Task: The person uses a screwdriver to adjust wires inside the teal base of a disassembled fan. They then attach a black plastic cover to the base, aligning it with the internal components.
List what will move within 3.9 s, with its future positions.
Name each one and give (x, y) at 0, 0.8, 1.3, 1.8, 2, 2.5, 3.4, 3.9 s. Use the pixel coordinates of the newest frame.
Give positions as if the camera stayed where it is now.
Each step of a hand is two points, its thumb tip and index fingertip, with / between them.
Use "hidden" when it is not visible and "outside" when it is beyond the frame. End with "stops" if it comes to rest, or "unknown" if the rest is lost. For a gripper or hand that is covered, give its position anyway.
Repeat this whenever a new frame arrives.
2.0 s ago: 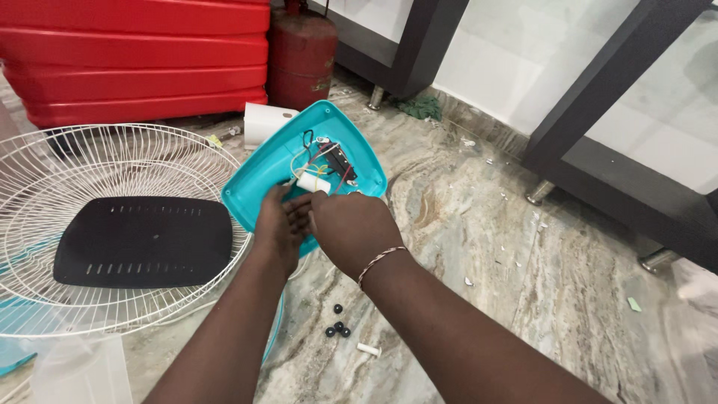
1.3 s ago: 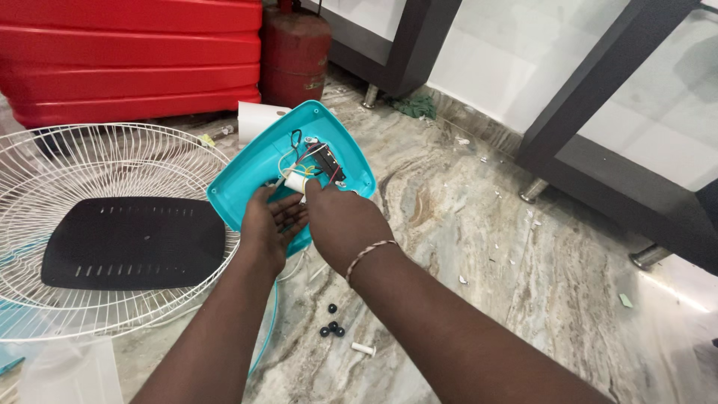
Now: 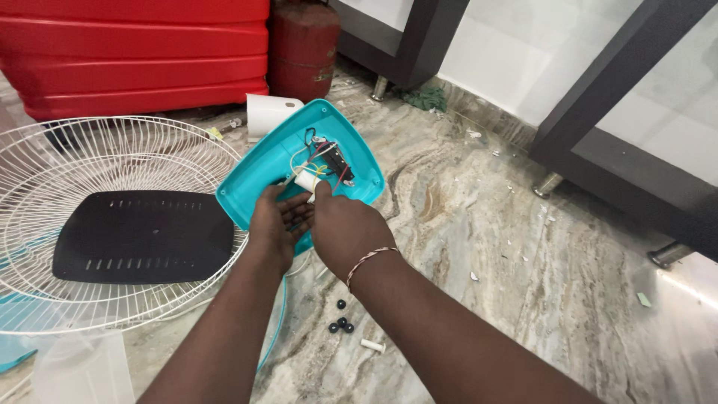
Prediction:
teal fan base: (301, 174) (300, 183) (294, 202) (303, 204) (305, 203) (315, 213) stops
yellow screwdriver: hidden hidden (336, 195) (354, 179) (345, 179) (383, 164) (382, 173) (378, 172)
left hand: (280, 186)/(309, 196) (278, 194)/(308, 205) (286, 209)/(300, 220) (284, 190)/(272, 203) (290, 174)/(281, 182) (268, 202)/(260, 209) (311, 209)/(293, 170) (299, 215)/(288, 172)
right hand: (326, 216)/(330, 199) (317, 218)/(343, 220) (328, 207)/(342, 199) (348, 193)/(359, 185) (336, 191)/(349, 182) (383, 194)/(373, 183) (356, 210)/(374, 187) (356, 212)/(369, 189)

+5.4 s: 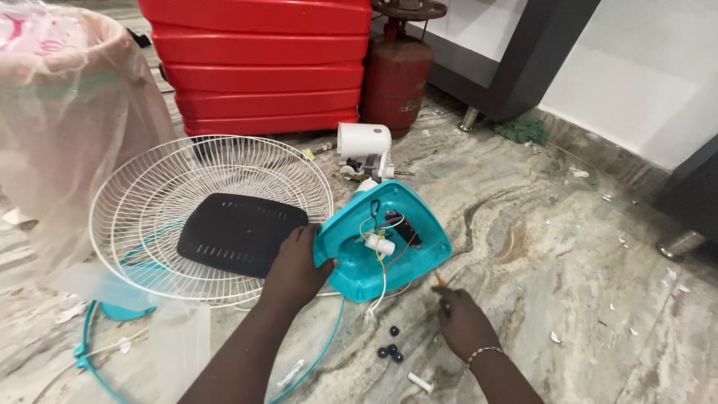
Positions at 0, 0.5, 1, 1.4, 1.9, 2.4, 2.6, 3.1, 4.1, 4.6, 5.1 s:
teal fan base: (381, 241) (380, 245) (380, 245) (386, 243) (401, 227) (408, 214) (408, 212) (408, 210) (412, 201) (412, 197) (424, 173)
yellow screwdriver: (440, 282) (432, 311) (431, 319) (431, 327) stops
left hand: (334, 264)/(318, 226) (276, 277)/(260, 274) (253, 254)/(196, 275) (339, 263)/(316, 248) (339, 235)/(328, 248) (339, 216)/(324, 232) (339, 213)/(323, 230) (340, 215)/(327, 235) (342, 209)/(334, 227) (340, 200)/(328, 219) (367, 242)/(345, 186)
right hand: (441, 308)/(437, 291) (439, 338)/(430, 319) (422, 316)/(426, 314) (387, 329)/(380, 314) (350, 315)/(346, 300) (322, 311)/(337, 265) (333, 305)/(336, 267) (360, 269)/(356, 281) (356, 280)/(362, 264) (357, 272)/(357, 242) (376, 240)/(373, 212)

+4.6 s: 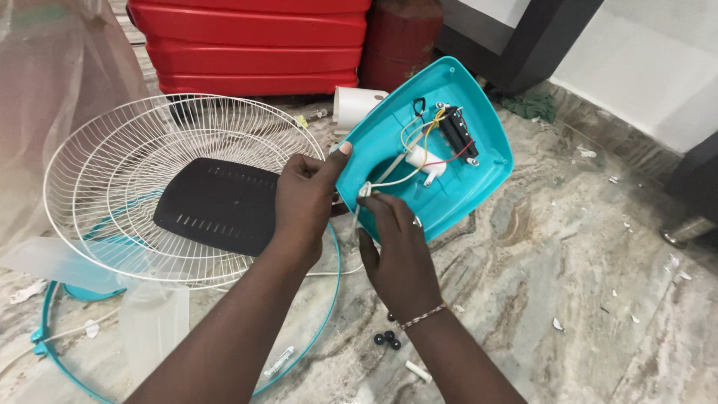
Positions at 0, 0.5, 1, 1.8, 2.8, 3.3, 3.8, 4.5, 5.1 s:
teal fan base: (424, 151) (439, 123) (444, 113) (422, 113) (424, 120) (424, 117) (423, 116) (408, 137) (398, 189)
black plastic cover: (221, 206) (221, 206) (221, 206) (221, 206) (221, 206) (221, 206) (222, 197) (236, 185) (208, 124)
left hand: (346, 147)/(329, 171) (374, 198)/(349, 135) (356, 185)/(361, 174) (368, 163)/(370, 174) (366, 182)/(376, 170) (370, 185)/(376, 167) (240, 206)/(181, 212) (227, 200)/(204, 208) (181, 144)/(181, 145)
right hand: (362, 232)/(364, 197) (386, 196)/(384, 163) (386, 197)/(392, 161) (369, 191)/(355, 144) (356, 198)/(358, 140) (371, 196)/(365, 148) (372, 203)/(369, 157) (355, 231)/(343, 198) (342, 259)/(328, 232)

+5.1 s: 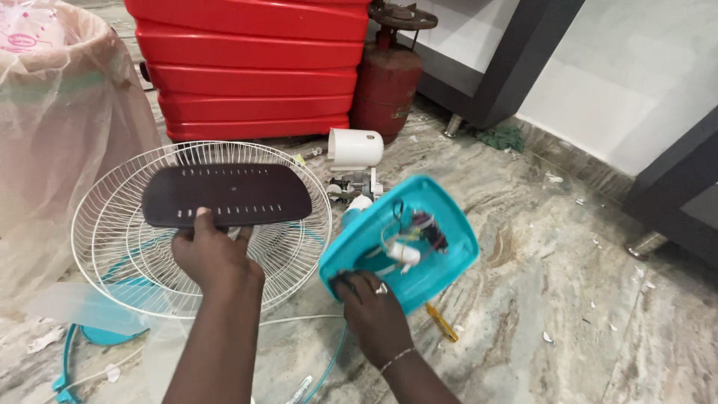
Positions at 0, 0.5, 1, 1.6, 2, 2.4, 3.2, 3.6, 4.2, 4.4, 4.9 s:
teal fan base: (399, 247) (395, 274) (408, 280) outside outside (357, 346) (474, 241) (440, 202) (394, 309) (384, 173) hidden
black plastic cover: (228, 194) (251, 199) (261, 212) (435, 291) (435, 288) (425, 297) (503, 253) (443, 236) (415, 215) stops
left hand: (201, 211)/(199, 211) (225, 214)/(221, 216) (232, 230)/(229, 225) (373, 333)/(365, 310) (349, 349)/(312, 328) (347, 331)/(328, 298) (337, 260)/(318, 236) (332, 245)/(317, 230) (343, 248)/(314, 225) stops
right hand: (348, 305)/(334, 281) (340, 335)/(335, 309) (359, 349)/(350, 310) (471, 299)/(462, 285) (491, 290)/(477, 273) (480, 287)/(467, 271) (548, 274)/(542, 253) (498, 236)/(497, 209) (471, 200)/(476, 171) (467, 202)/(472, 169) (459, 204)/(476, 176)

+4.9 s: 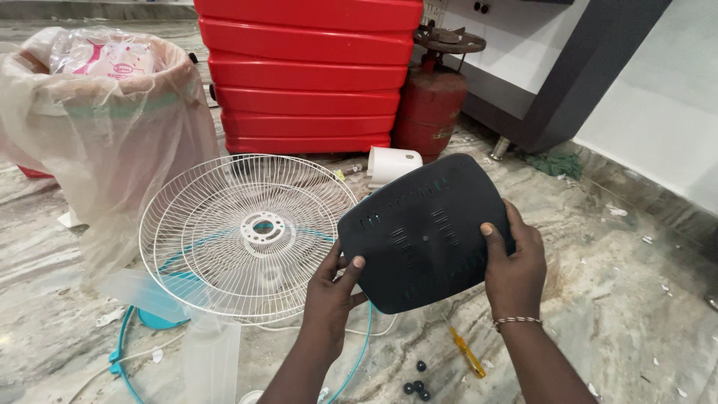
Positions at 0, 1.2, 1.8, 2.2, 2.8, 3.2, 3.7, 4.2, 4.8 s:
teal fan base: hidden (399, 180) (394, 181) hidden hidden hidden (468, 158) (441, 173) (406, 179)
black plastic cover: (424, 233) (422, 236) (422, 235) (414, 230) (400, 228) (393, 235) (397, 243) (403, 249) (417, 248)
left hand: (362, 257)/(346, 237) (365, 259)/(349, 234) (369, 261)/(356, 237) (358, 257)/(351, 239) (341, 249)/(341, 236) (337, 250)/(320, 228) (342, 258)/(322, 233) (345, 258)/(327, 229) (349, 239)/(347, 227)
right hand: (483, 228)/(504, 202) (488, 235)/(503, 208) (491, 231)/(503, 210) (492, 223)/(485, 215) (469, 248)/(475, 215) (457, 260)/(470, 215) (464, 226)/(472, 206) (472, 221)/(466, 214) (492, 216)/(486, 216)

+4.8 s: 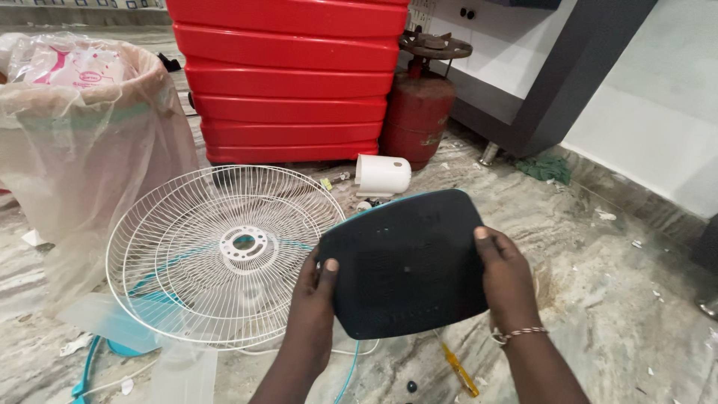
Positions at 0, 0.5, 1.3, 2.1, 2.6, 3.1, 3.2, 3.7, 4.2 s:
teal fan base: (387, 203) (384, 219) (343, 225) (451, 182) hidden hidden hidden hidden (443, 176)
black plastic cover: (404, 265) (408, 274) (422, 259) (409, 259) (409, 253) (406, 256) (406, 258) (405, 256) (404, 245)
left hand: (332, 258)/(330, 243) (358, 268)/(346, 252) (354, 251)/(346, 237) (327, 252)/(336, 238) (332, 252)/(337, 232) (333, 258)/(335, 237) (332, 258)/(335, 237) (331, 252)/(332, 234) (328, 250)/(333, 231)
right hand: (480, 231)/(474, 230) (435, 224)/(434, 204) (362, 215)/(358, 218) (338, 228)/(336, 216) (382, 329)/(377, 317) outside/(389, 403) outside (376, 396)/(370, 386) (351, 292)/(349, 296)

